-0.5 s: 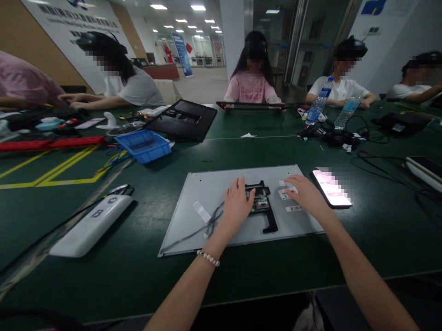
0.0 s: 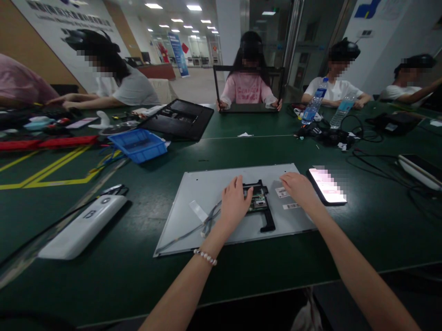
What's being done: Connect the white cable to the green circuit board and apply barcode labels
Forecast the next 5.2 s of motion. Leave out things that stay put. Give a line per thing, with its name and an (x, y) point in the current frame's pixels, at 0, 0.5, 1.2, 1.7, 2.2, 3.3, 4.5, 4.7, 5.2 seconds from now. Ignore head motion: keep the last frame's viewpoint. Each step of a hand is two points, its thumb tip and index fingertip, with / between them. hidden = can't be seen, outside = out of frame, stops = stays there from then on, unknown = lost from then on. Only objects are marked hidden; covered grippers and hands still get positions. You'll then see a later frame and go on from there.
small white tape piece: (280, 182) (280, 182) (280, 182) (280, 182) (282, 182) (276, 179) (253, 184) stops
left hand: (251, 188)/(243, 177) (230, 184)/(223, 176) (197, 202)/(201, 199) (212, 186)/(213, 178) (254, 194)/(253, 188) (268, 212)/(266, 198) stops
right hand: (284, 183)/(278, 182) (294, 190)/(288, 183) (294, 193)/(292, 189) (297, 188)/(294, 185) (287, 188)/(284, 183) (277, 180)/(273, 180) (256, 185)/(254, 187) (255, 185)/(252, 186) (287, 187)/(281, 182)

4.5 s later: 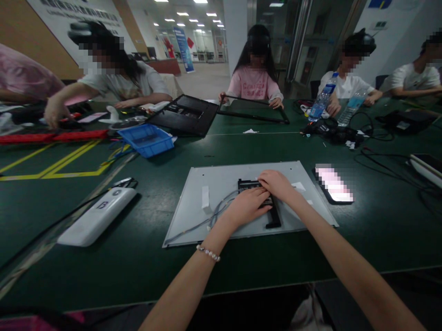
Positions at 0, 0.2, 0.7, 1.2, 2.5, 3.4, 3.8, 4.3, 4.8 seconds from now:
long white tape strip: (205, 197) (205, 197) (205, 197) (205, 197) hidden (210, 193) (219, 203) (219, 206) (224, 212)
short white tape strip: (298, 186) (298, 186) (298, 186) (301, 185) (284, 191) (278, 199) stops
left hand: (271, 208)/(272, 196) (271, 208)/(272, 197) (270, 207)/(272, 194) (271, 206)/(273, 193) (249, 182)/(254, 175) (203, 187)/(205, 185) (213, 196)/(214, 196) (213, 201)/(215, 193) (219, 209)/(221, 207)
right hand: (261, 181)/(259, 183) (261, 181)/(257, 182) (293, 184)/(286, 178) (299, 188)/(299, 186) (283, 192)/(280, 194) (281, 192)/(274, 191) (246, 225)/(233, 209) (228, 238)/(224, 225) (227, 246)/(225, 229)

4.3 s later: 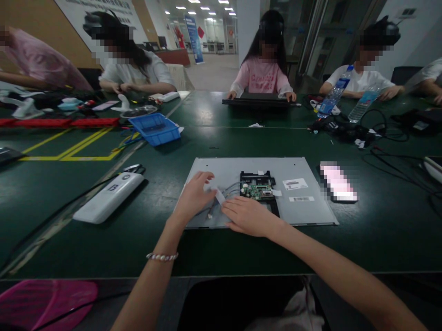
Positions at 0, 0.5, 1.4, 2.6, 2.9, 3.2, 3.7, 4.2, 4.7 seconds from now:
long white tape strip: (220, 196) (224, 202) (219, 198) (212, 190) stops
small white tape piece: (260, 172) (260, 172) (260, 172) (260, 172) (261, 172) (265, 170) (283, 173) stops
short white tape strip: (277, 193) (277, 193) (278, 193) (297, 184) (301, 182) stops
left hand: (214, 190)/(217, 183) (220, 199)/(221, 196) (229, 211)/(225, 197) (220, 189)/(221, 188) (248, 171)/(249, 166) (250, 176)/(252, 171) stops
right hand: (227, 225)/(223, 213) (225, 233)/(224, 218) (283, 199)/(277, 190) (276, 181)/(270, 174) (263, 176)/(258, 174) (267, 171)/(262, 169) (292, 176)/(284, 172) (297, 182)/(293, 179) (292, 179)/(288, 173)

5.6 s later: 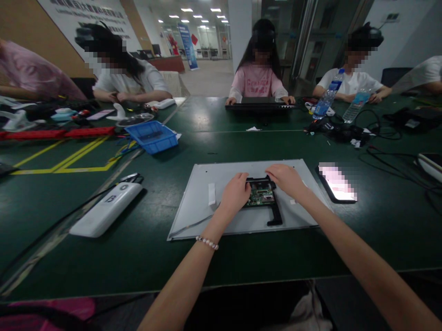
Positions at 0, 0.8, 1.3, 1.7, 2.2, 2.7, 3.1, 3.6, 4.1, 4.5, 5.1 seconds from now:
small white tape piece: (267, 173) (258, 178) hidden hidden hidden (261, 177) (261, 177) (261, 177) (267, 177) (272, 176) (279, 176)
left hand: (248, 184)/(250, 175) (248, 184)/(250, 176) (248, 184)/(250, 177) (248, 184)/(250, 177) (247, 184)/(250, 177) (247, 183)/(249, 176) (248, 182)/(251, 176) (260, 181)/(260, 177) (260, 174)/(260, 176) (277, 174)/(275, 177) (252, 179)/(252, 169)
right hand: (269, 174)/(267, 175) (263, 179)/(262, 182) (264, 178)/(262, 181) (264, 179)/(262, 181) (265, 179)/(261, 180) (265, 178)/(262, 175) (288, 180)/(282, 176) (297, 187)/(292, 180) stops

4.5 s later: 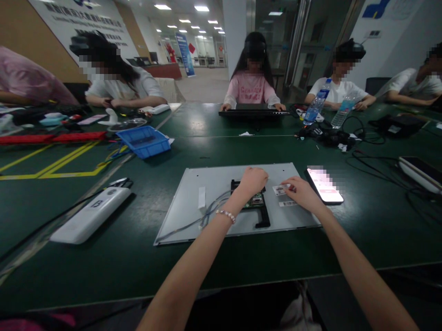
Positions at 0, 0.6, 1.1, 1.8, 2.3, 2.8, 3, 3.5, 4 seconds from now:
small white tape piece: (261, 180) (268, 180) (268, 180) (268, 181) (271, 181) (248, 177) (240, 179) stops
left hand: (266, 178)/(265, 181) (241, 183)/(242, 174) (234, 183)/(235, 175) (241, 207)/(240, 177) (239, 210)/(241, 177) stops
right hand: (286, 190)/(281, 185) (287, 189)/(283, 185) (279, 188)/(274, 182) (272, 182)/(268, 183) (275, 181)/(270, 181) (252, 178)/(249, 178) (246, 181)/(245, 184) (245, 184)/(242, 185) (279, 185)/(273, 180)

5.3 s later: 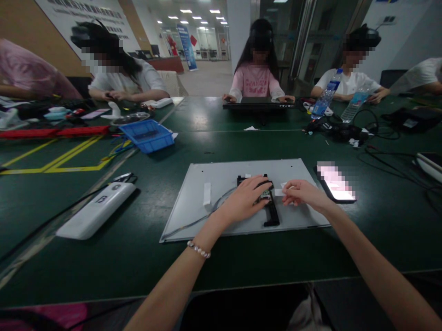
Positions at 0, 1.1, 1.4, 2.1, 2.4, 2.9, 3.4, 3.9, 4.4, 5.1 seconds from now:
long white tape strip: (207, 193) (207, 193) (207, 193) (208, 194) (220, 206) (217, 208) stops
left hand: (267, 202)/(275, 187) (269, 204)/(277, 191) (226, 177)/(228, 167) (205, 181)/(205, 180) (211, 192)/(211, 192) (211, 197)/(213, 198) (217, 209)/(220, 206) (218, 214)/(220, 206) (223, 215)/(218, 201) (226, 216)/(218, 203)
right hand: (282, 192)/(284, 193) (280, 193)/(278, 196) (281, 192)/(278, 193) (282, 191)/(278, 193) (271, 196)/(262, 186) (226, 245)/(221, 227) (225, 246)/(222, 226) (228, 255)/(224, 231) (231, 252)/(225, 232) (282, 199)/(276, 196)

